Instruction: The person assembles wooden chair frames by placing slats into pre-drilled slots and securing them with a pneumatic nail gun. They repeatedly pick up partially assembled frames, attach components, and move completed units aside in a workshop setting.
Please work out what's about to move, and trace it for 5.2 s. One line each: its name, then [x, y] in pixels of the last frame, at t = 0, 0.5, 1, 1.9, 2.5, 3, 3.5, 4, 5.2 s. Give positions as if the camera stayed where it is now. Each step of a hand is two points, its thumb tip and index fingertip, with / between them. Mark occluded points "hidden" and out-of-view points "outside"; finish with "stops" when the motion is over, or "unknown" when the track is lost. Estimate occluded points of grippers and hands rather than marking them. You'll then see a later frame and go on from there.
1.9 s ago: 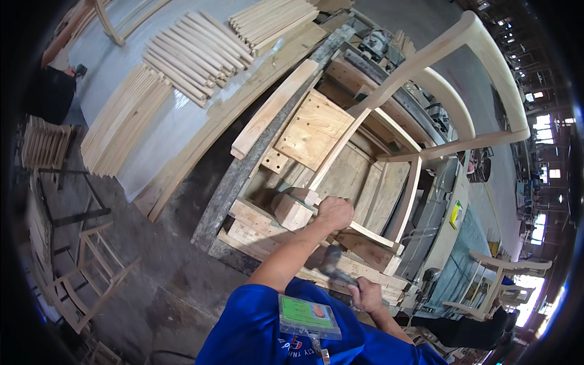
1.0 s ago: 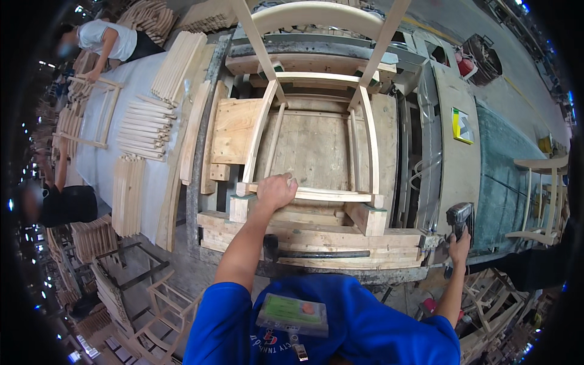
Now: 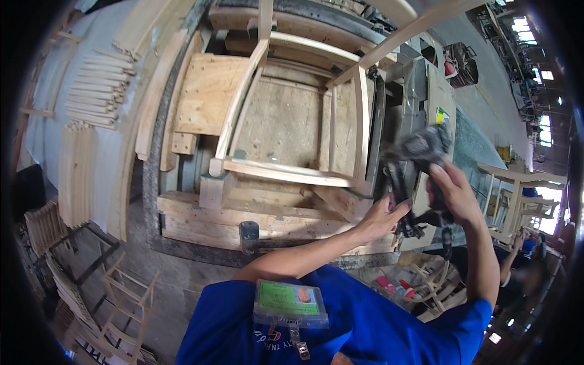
pneumatic nail gun: [420, 172] [361, 163] [360, 163] [346, 84] [344, 80] [301, 55] [297, 53] [303, 60] [265, 156]
left hand: [410, 202]/[404, 206] [375, 168]/[391, 174] [377, 169]/[395, 174] [312, 74]/[322, 78] [315, 68]/[323, 74] [277, 72]/[291, 70] [277, 70]/[290, 67] [270, 77]/[288, 72] [256, 169]/[261, 171]
right hand: [434, 165]/[429, 175] [342, 144]/[346, 159] [341, 147]/[346, 160] [330, 96]/[333, 75] [329, 94]/[339, 72] [302, 81]/[285, 73] [299, 78]/[289, 69] [308, 83]/[290, 69] [275, 134]/[260, 142]

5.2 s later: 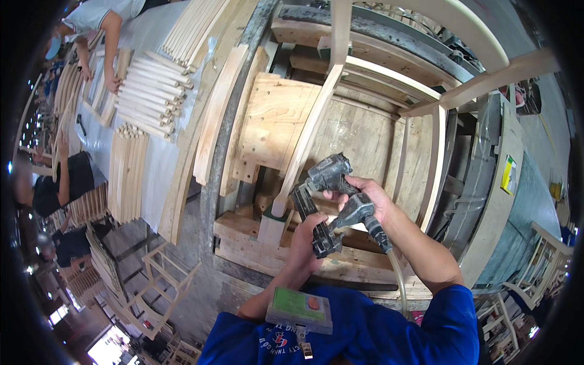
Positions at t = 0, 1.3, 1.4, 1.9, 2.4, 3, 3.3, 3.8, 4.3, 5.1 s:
pneumatic nail gun: [333, 201] [343, 118] [344, 117] [332, 161] [324, 171] [349, 163] [382, 132] [387, 134] [368, 144] [379, 179]
left hand: [322, 216]/[327, 217] [325, 96]/[315, 89] [327, 96]/[316, 88] [327, 95]/[315, 90] [328, 95]/[316, 92] [329, 95]/[318, 88] [326, 96]/[315, 89] [324, 97]/[313, 88] [325, 97]/[314, 87] [329, 96]/[321, 84]
right hand: [346, 176]/[329, 182] [337, 114]/[334, 124] [338, 114]/[335, 124] [330, 161]/[338, 145] [318, 174]/[323, 159] [336, 158]/[338, 161] [382, 127]/[368, 133] [390, 126]/[377, 132] [376, 141]/[385, 138] [374, 183]/[374, 183]

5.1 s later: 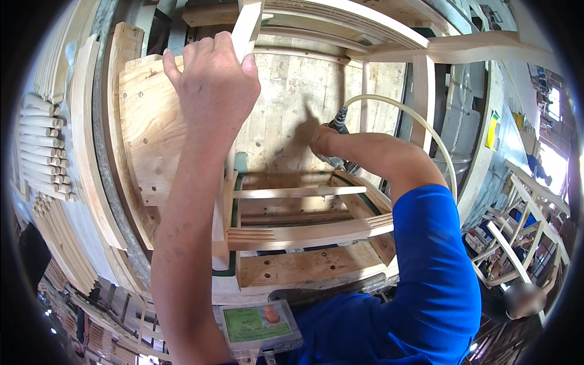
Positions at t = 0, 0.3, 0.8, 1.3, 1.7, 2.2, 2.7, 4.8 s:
pneumatic nail gun: [336, 146] [332, 145] [360, 164] [501, 252] [474, 229] [477, 248] [477, 248] hidden
wooden chair frame: [328, 73] [328, 73] [328, 73] [328, 73] [328, 73] [328, 73] [358, 53] outside
left hand: [244, 59]/[227, 43] [238, 58]/[223, 43] [232, 57]/[212, 34] [211, 105]/[171, 59] [214, 137]/[182, 88] [218, 135]/[191, 84] [249, 122]/[221, 75] unknown
right hand: [328, 148]/[328, 147] [324, 150]/[323, 146] [340, 147]/[333, 116] [488, 246]/[495, 240] [460, 223]/[466, 219] [451, 245]/[454, 240] [406, 173]/[417, 151] unknown

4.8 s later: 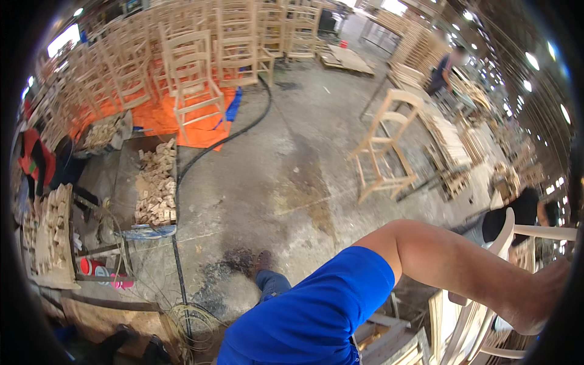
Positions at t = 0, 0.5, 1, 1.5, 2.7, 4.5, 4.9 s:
wooden chair frame: [497, 292] [425, 144] [383, 67] [351, 33] [311, 19] [290, 41] [290, 41]

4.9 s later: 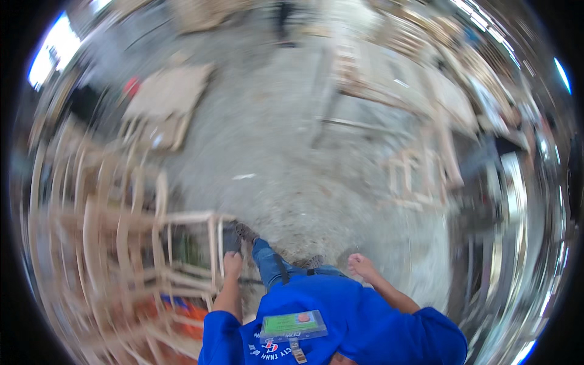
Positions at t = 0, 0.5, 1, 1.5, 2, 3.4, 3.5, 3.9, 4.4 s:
wooden chair frame: [420, 169] [420, 169] [427, 177] [461, 232] [482, 302] [534, 281] [536, 277] [538, 266] [526, 260]
left hand: [239, 247]/[237, 249] [417, 178]/[411, 184] [463, 142]/[456, 147] [526, 238]/[520, 242] unknown
right hand: [349, 259]/[347, 257] [374, 315]/[371, 315] [391, 296]/[389, 295] [407, 325]/[404, 324] [454, 364]/[455, 360] unknown

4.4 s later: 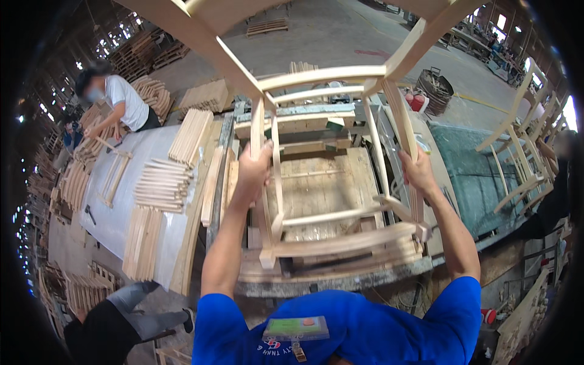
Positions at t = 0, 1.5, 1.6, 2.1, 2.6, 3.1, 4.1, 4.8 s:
wooden chair frame: [328, 123] [310, 158] [310, 156] [308, 162] [306, 165] [300, 163] [305, 159] [305, 159]
left hand: [271, 143]/[271, 148] [271, 191]/[263, 169] [269, 193]/[262, 170] [265, 189]/[260, 167] [263, 192]/[256, 171] [271, 191]/[252, 174] [272, 188]/[258, 171] [270, 188]/[257, 171]
right hand: [400, 152]/[402, 153] [358, 191]/[362, 181] [357, 190]/[361, 181] [354, 190]/[358, 182] [353, 195]/[357, 187] [364, 159]/[372, 156] [439, 226]/[444, 231] [436, 229]/[442, 229]

